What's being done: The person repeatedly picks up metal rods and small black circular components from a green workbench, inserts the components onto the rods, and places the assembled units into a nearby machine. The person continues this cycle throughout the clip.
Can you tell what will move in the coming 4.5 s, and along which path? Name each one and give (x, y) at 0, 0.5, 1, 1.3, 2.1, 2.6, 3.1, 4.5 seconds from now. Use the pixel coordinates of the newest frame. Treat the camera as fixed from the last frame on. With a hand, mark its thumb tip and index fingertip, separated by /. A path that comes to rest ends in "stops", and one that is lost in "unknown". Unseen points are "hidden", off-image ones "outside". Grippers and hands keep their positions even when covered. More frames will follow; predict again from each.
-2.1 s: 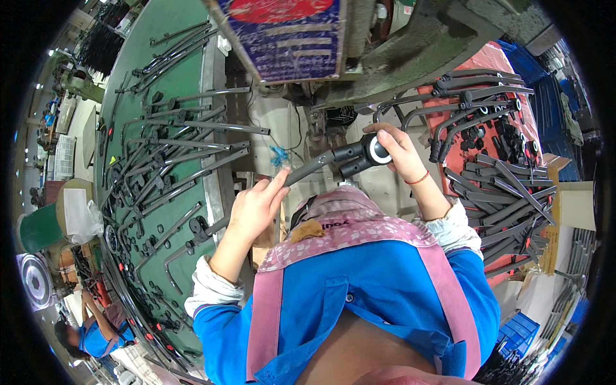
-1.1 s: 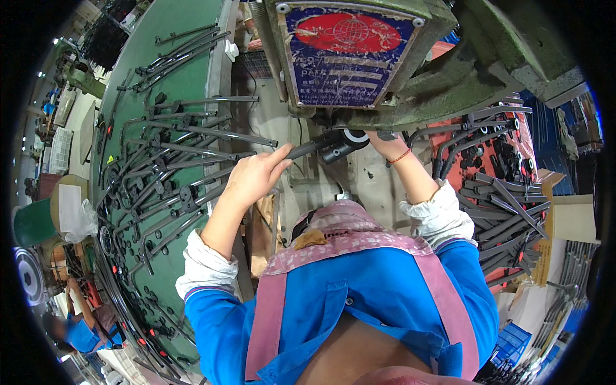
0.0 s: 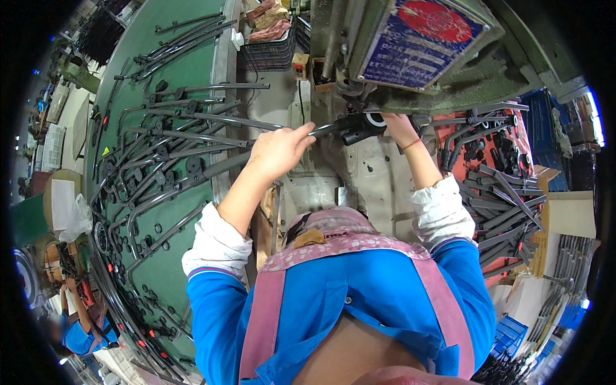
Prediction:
bent tube with white-ringed hinge: (243, 159) (234, 154) (232, 153) (231, 154) (233, 236) (236, 238) (235, 231) (236, 231)
left hand: (310, 141)/(309, 128) (294, 142)/(289, 125) (291, 143)/(287, 127) (286, 144)/(283, 129) (291, 221)/(287, 204) (294, 215)/(287, 198) (293, 214)/(289, 199) (297, 221)/(294, 203)
right hand: (378, 120)/(371, 110) (384, 112)/(380, 106) (385, 110)/(382, 104) (380, 104)/(371, 107) (330, 75)/(334, 73) (333, 75)/(337, 74) (350, 116)/(352, 121) (370, 180)/(358, 166)

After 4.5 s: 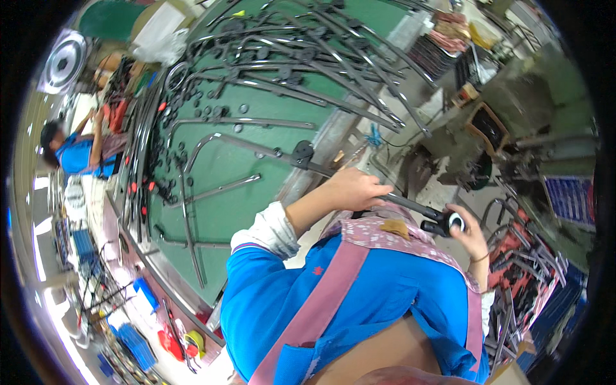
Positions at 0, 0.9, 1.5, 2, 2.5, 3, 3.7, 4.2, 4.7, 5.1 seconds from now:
bent tube with white-ringed hinge: (322, 170) (318, 147) (299, 141) (299, 141) (289, 141) (287, 143) (281, 145) (385, 108) (402, 93) (381, 96)
tube with black end fitting: (189, 226) (188, 206) (236, 156) (247, 162) (277, 170) (280, 169) (292, 167) (406, 141) (433, 125) (399, 120)
left hand: (379, 206)/(388, 191) (194, 221)/(190, 224) (242, 150)/(237, 146) (286, 166)/(283, 156) (330, 178)/(331, 165) (337, 181)/(337, 167) (322, 184)/(321, 169) (413, 172)/(413, 153) (428, 148)/(424, 133) (418, 149)/(422, 137)
right hand: (455, 227)/(452, 208) (437, 205)/(432, 193) (423, 184)/(418, 175) (424, 169)/(416, 161) (406, 166)/(399, 156) (404, 168)/(398, 153) (414, 180)/(408, 161) (499, 192)/(489, 188) (499, 171)/(507, 165) (495, 175)/(507, 168)

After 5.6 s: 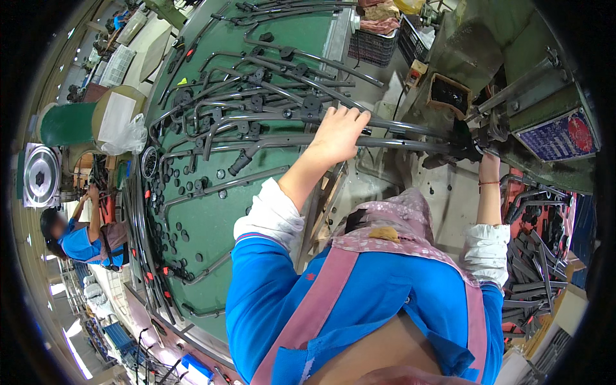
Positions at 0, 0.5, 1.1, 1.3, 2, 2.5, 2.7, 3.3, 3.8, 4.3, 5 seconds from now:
bent tube with white-ringed hinge: (313, 116) (319, 114) (326, 165) (329, 192) (340, 202) (335, 209) (337, 206) (335, 207) (332, 192) (325, 193) (421, 209)
tube with black end fitting: (351, 141) (358, 139) (353, 195) (354, 218) (366, 225) (361, 230) (365, 229) (362, 230) (360, 214) (355, 216) (423, 231)
left hand: (348, 141)/(365, 114) (348, 137)/(365, 113) (343, 192)/(361, 168) (345, 214)/(363, 194) (360, 228)/(375, 201) (358, 232)/(371, 206) (355, 232)/(369, 207) (357, 224)/(369, 205) (356, 212)/(369, 190) (352, 213)/(364, 192) (393, 206)/(409, 189)
right hand: (482, 138)/(489, 125) (482, 141)/(486, 128) (483, 153)/(480, 148) (462, 115)/(463, 111) (438, 95)/(441, 93) (442, 92)/(443, 91) (442, 96)/(440, 93) (448, 99)/(450, 97) (464, 147)/(460, 149) (458, 150)/(459, 145) (449, 240)/(454, 227)

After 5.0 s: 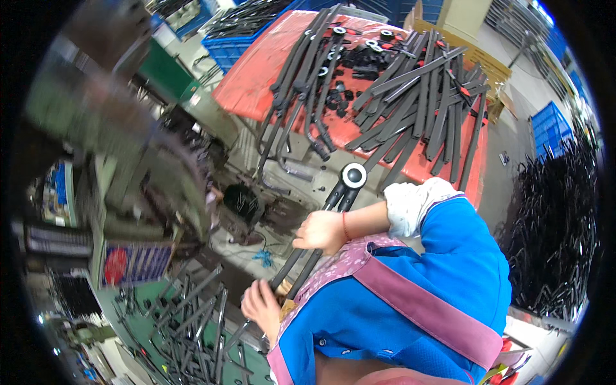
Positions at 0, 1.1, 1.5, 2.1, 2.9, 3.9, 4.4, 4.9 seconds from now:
bent tube with white-ringed hinge: (281, 275) (318, 227) (333, 217) (315, 264) (281, 280) (254, 225) (266, 221) (253, 232)
tube with black end fitting: (303, 275) (332, 233) (347, 226) (329, 281) (298, 291) (270, 250) (281, 248) (263, 262)
flat curved gray bar: (419, 72) (410, 54) (354, 46) (293, 224) (241, 276) (227, 191) (255, 180) (240, 216)
left hand: (275, 295)/(261, 281) (310, 271)/(289, 270) (329, 262)/(306, 243) (318, 307)/(284, 295) (254, 295)/(254, 289) (223, 241)/(226, 243) (238, 237)/(236, 239) (247, 275)/(216, 255)
right hand: (322, 246)/(308, 241) (405, 72)/(394, 59) (373, 46)/(362, 34) (312, 218)/(297, 221) (282, 243)/(270, 244) (264, 182)/(257, 179) (276, 192)/(269, 186) (296, 197)/(262, 197)

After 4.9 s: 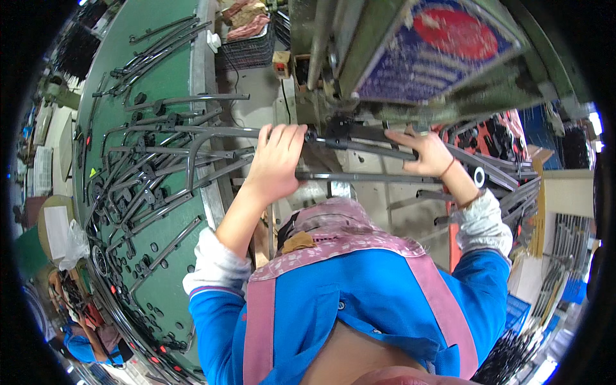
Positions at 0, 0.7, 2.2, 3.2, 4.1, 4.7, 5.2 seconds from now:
bent tube with white-ringed hinge: (354, 146) (354, 144) (389, 205) (400, 209) stops
tube with black end fitting: (332, 177) (337, 166) (408, 215) (394, 231) (389, 230) (397, 227) (395, 229)
flat curved gray bar: (433, 146) (449, 158) (445, 184) (458, 187) (461, 187) (469, 184) (473, 186)
left hand: (302, 171)/(302, 127) (299, 168)/(300, 125) (370, 210)/(355, 192) (380, 216)/(364, 195) (381, 209)/(365, 193) (379, 207)/(361, 201) (376, 209)/(361, 200)
right hand: (409, 163)/(388, 131) (408, 165)/(385, 133) (450, 144)/(449, 144) (398, 199)/(394, 189) (390, 197)/(389, 190) (385, 198)/(384, 193) (385, 197)/(385, 194)

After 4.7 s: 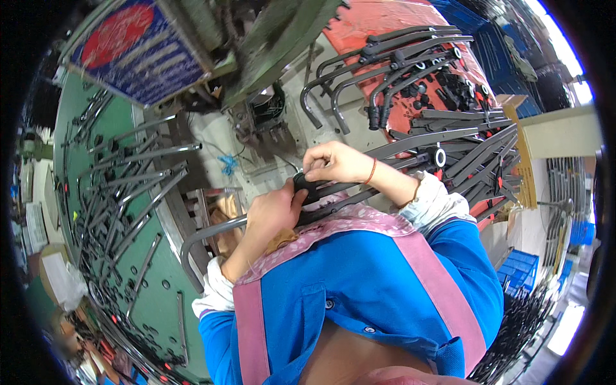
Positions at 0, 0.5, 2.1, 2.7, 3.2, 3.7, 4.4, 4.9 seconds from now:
bent tube with white-ringed hinge: (332, 189) (332, 191) (354, 130) (410, 75) (401, 65) hidden hidden hidden
tube with black end fitting: (332, 208) (331, 210) (350, 163) (417, 93) (402, 82) hidden hidden hidden
flat curved gray bar: (409, 143) (418, 144) (441, 93) (440, 56) (426, 40) hidden hidden hidden
round black plastic cap: (304, 182) (303, 184) (311, 129) (394, 62) hidden hidden hidden hidden
tube with black end fitting: (141, 272) (141, 272) (141, 272) (141, 272) (141, 272) (141, 272) (141, 272) (168, 322)
left hand: (304, 191)/(289, 188) (301, 193)/(288, 187) (308, 135)/(301, 126) (384, 106)/(371, 88) (361, 140)/(357, 128) (222, 254)/(217, 248) (191, 285)/(187, 281) (174, 309)/(164, 304)
right hand: (310, 180)/(309, 174) (309, 179)/(310, 175) (403, 126)/(392, 111) (441, 69)/(434, 75) (405, 54)/(412, 51) (249, 67)/(253, 63) (244, 58)/(244, 53) (281, 66)/(280, 60)

